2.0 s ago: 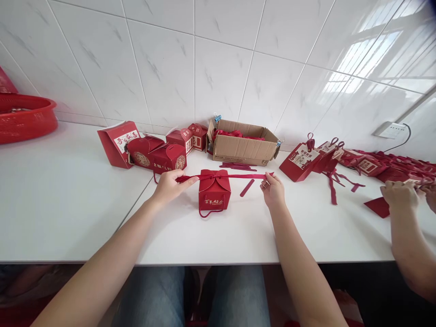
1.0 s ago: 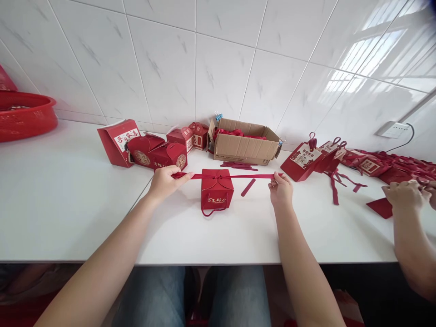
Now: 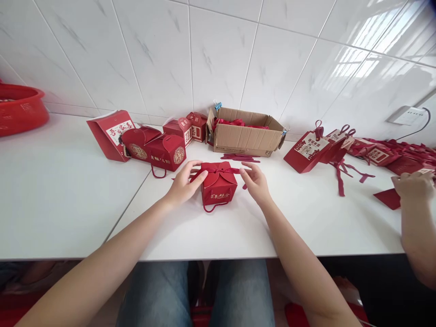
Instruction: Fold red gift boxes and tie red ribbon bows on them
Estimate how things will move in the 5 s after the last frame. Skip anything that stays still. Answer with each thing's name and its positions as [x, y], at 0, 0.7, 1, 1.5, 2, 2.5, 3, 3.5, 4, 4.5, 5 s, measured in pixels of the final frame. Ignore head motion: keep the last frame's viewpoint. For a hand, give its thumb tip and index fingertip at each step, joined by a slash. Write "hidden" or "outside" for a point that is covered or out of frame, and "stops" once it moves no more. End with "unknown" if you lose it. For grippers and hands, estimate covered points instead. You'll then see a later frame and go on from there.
small red gift box with cord handles: [219, 184] [223, 194] [223, 194] [222, 195] [222, 196] [225, 195] stops
red satin ribbon: [220, 170] [230, 178] [231, 181] [234, 173] [236, 175] [236, 173] [232, 172] [230, 171] [228, 174] [227, 176] [229, 179]
left hand: [205, 173]/[203, 164] [214, 180]/[213, 172] [215, 177]/[213, 163] [243, 174]/[246, 169] [239, 183]/[234, 177] [235, 169]/[238, 163] [227, 165]/[232, 161] [232, 176]/[227, 170] [231, 163]/[225, 168] [220, 186]/[215, 183] [220, 182]/[215, 182]
right hand: [241, 169]/[241, 166] [251, 179]/[246, 183] [253, 179]/[253, 178] [247, 170]/[244, 165] [249, 177]/[246, 182] [234, 176]/[230, 173] [231, 174]/[226, 174] [230, 173]/[230, 177] [229, 175]/[231, 175] [230, 181]/[232, 180] [233, 186]/[234, 184]

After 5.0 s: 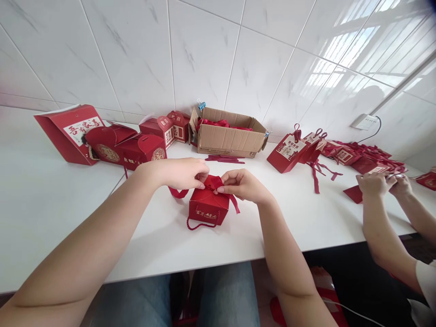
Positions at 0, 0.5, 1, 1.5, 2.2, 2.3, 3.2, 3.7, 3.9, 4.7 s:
small red gift box with cord handles: [209, 203] [209, 203] [209, 203] [209, 203] [205, 203] [207, 202] [199, 203] [198, 204] [196, 204] [197, 200]
red satin ribbon: [213, 183] [218, 179] [212, 178] [212, 175] [207, 179] [208, 179] [206, 179] [205, 180] [207, 177] [206, 182]
left hand: [204, 187]/[198, 187] [221, 181]/[225, 170] [212, 155]/[205, 145] [213, 179]/[207, 178] [212, 184]/[205, 180] [212, 183]/[205, 180] [209, 180]/[205, 172] [208, 179]/[205, 171] [203, 177]/[201, 170] [201, 178]/[203, 177]
right hand: [217, 190]/[218, 188] [216, 188]/[214, 191] [210, 179]/[212, 192] [211, 177]/[217, 174] [209, 178]/[217, 174] [209, 179]/[217, 175] [207, 184]/[206, 181] [207, 180]/[205, 187] [208, 177]/[205, 184] [208, 179]/[201, 178]

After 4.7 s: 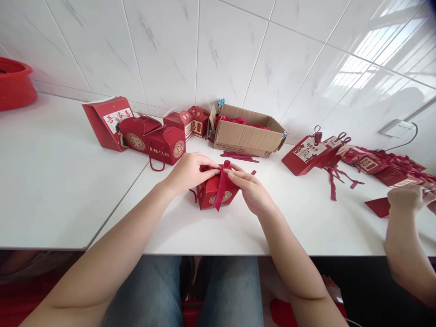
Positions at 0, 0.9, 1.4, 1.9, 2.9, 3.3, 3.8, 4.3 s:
small red gift box with cord handles: [217, 189] [220, 198] stops
red satin ribbon: [224, 174] [227, 182] [228, 183] [225, 184] [223, 186] [225, 187] stops
left hand: [219, 170]/[221, 169] [221, 180]/[223, 182] [221, 181]/[223, 182] [220, 177]/[225, 178] [216, 179]/[220, 178] [225, 181]/[221, 183] [221, 180]/[218, 183] [223, 186]/[218, 189]
right hand: [227, 171]/[220, 170] [234, 187]/[234, 180] [239, 175]/[235, 165] [233, 180]/[225, 178] [234, 186]/[233, 184] [232, 187]/[227, 184] [240, 187]/[225, 189] [235, 188]/[229, 186]

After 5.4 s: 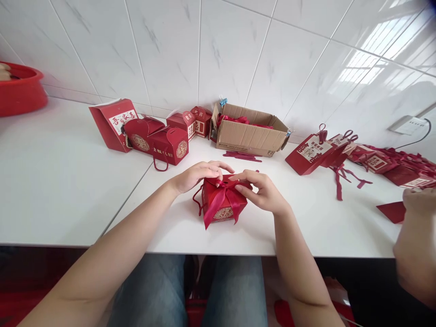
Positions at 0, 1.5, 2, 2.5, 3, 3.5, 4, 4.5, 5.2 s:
left hand: [220, 175]/[217, 187] [223, 180]/[223, 179] [218, 178]/[220, 178] [216, 177]/[218, 178] [213, 176]/[217, 175] [214, 169]/[215, 172] [215, 171]/[215, 178] [216, 171]/[215, 177] [217, 172]/[221, 170]
right hand: [238, 187]/[230, 182] [233, 188]/[242, 174] [234, 189]/[227, 184] [238, 188]/[225, 185] [239, 189]/[227, 183] [235, 187]/[226, 181] [235, 189]/[225, 186] [235, 190]/[225, 188] [243, 176]/[242, 170]

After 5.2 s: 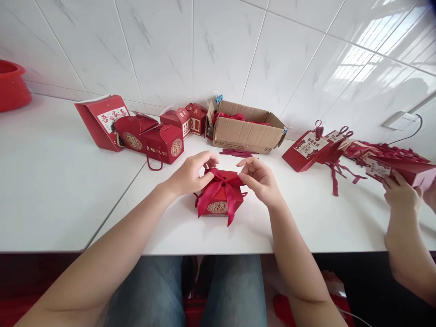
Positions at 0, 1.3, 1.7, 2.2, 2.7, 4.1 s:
left hand: [213, 171]/[217, 169] [223, 172]/[211, 183] [217, 176]/[216, 185] [221, 183]/[222, 186] [223, 171]/[213, 184] [226, 179]/[208, 182]
right hand: [239, 174]/[238, 168] [233, 176]/[226, 185] [233, 177]/[227, 186] [230, 180]/[227, 189] [230, 181]/[225, 187] [235, 174]/[230, 181]

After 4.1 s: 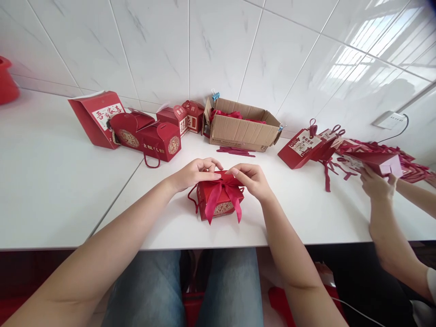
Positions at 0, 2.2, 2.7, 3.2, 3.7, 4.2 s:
small red gift box with cord handles: [219, 196] [221, 154] [222, 152] [267, 146] [285, 159] [297, 155]
red satin ribbon: [223, 183] [222, 153] [223, 150] [269, 139] [288, 153] [300, 152]
left hand: [223, 176]/[206, 179] [216, 173]/[197, 136] [222, 174]/[199, 138] [217, 174]/[205, 146] [213, 173]/[205, 148] [212, 173]/[208, 151]

